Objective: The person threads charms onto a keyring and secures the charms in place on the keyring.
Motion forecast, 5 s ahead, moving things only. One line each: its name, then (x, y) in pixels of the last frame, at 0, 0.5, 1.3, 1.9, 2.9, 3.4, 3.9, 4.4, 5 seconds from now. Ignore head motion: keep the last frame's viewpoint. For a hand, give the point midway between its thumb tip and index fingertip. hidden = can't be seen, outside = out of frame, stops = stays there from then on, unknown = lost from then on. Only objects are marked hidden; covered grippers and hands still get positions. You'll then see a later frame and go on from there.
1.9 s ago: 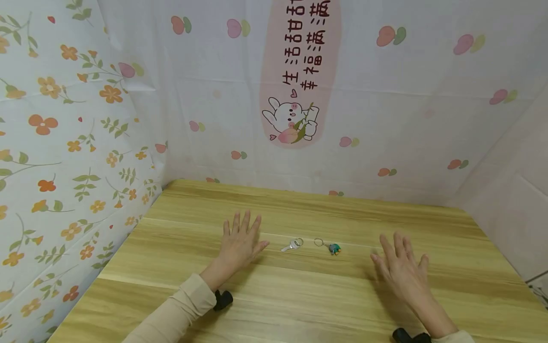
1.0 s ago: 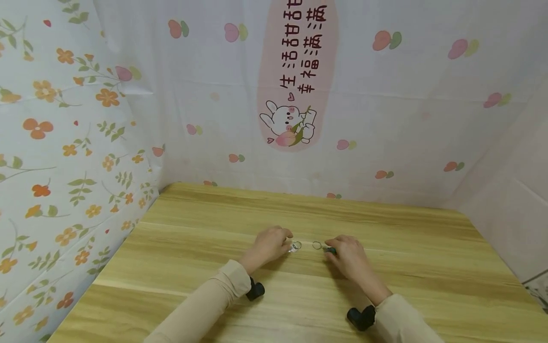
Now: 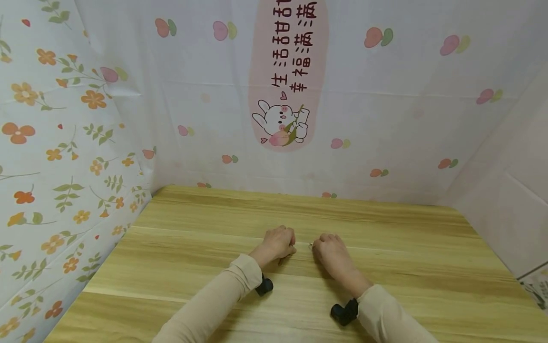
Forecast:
silver key with ring: (289, 252) (286, 259) (298, 262) (307, 262) (310, 266) stops
teal charm keychain: (313, 247) (322, 257) (323, 257) (331, 259) (329, 263) stops
left hand: (297, 250) (296, 251) (302, 253) (310, 257) (313, 261) stops
right hand: (320, 251) (321, 245) (318, 253) (321, 256) (319, 262) stops

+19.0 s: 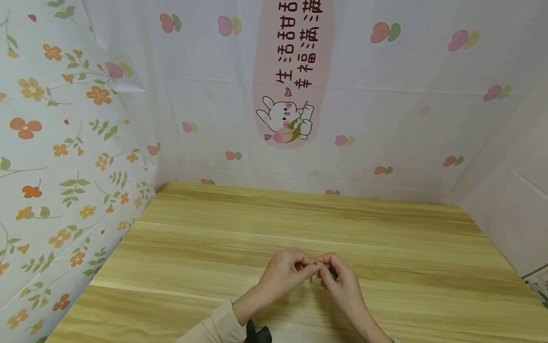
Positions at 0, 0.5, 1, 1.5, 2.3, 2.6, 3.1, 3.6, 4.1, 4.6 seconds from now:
silver key with ring: (311, 278) (312, 279) (310, 278) (311, 279) (311, 278) (306, 275) (305, 275) (300, 276) (297, 275) (295, 275)
left hand: (319, 272) (318, 274) (317, 274) (317, 274) (316, 273) (311, 266) (309, 273) (306, 278) (305, 279) (300, 278)
right hand: (320, 268) (320, 268) (319, 268) (320, 268) (320, 268) (321, 272) (322, 286) (327, 288) stops

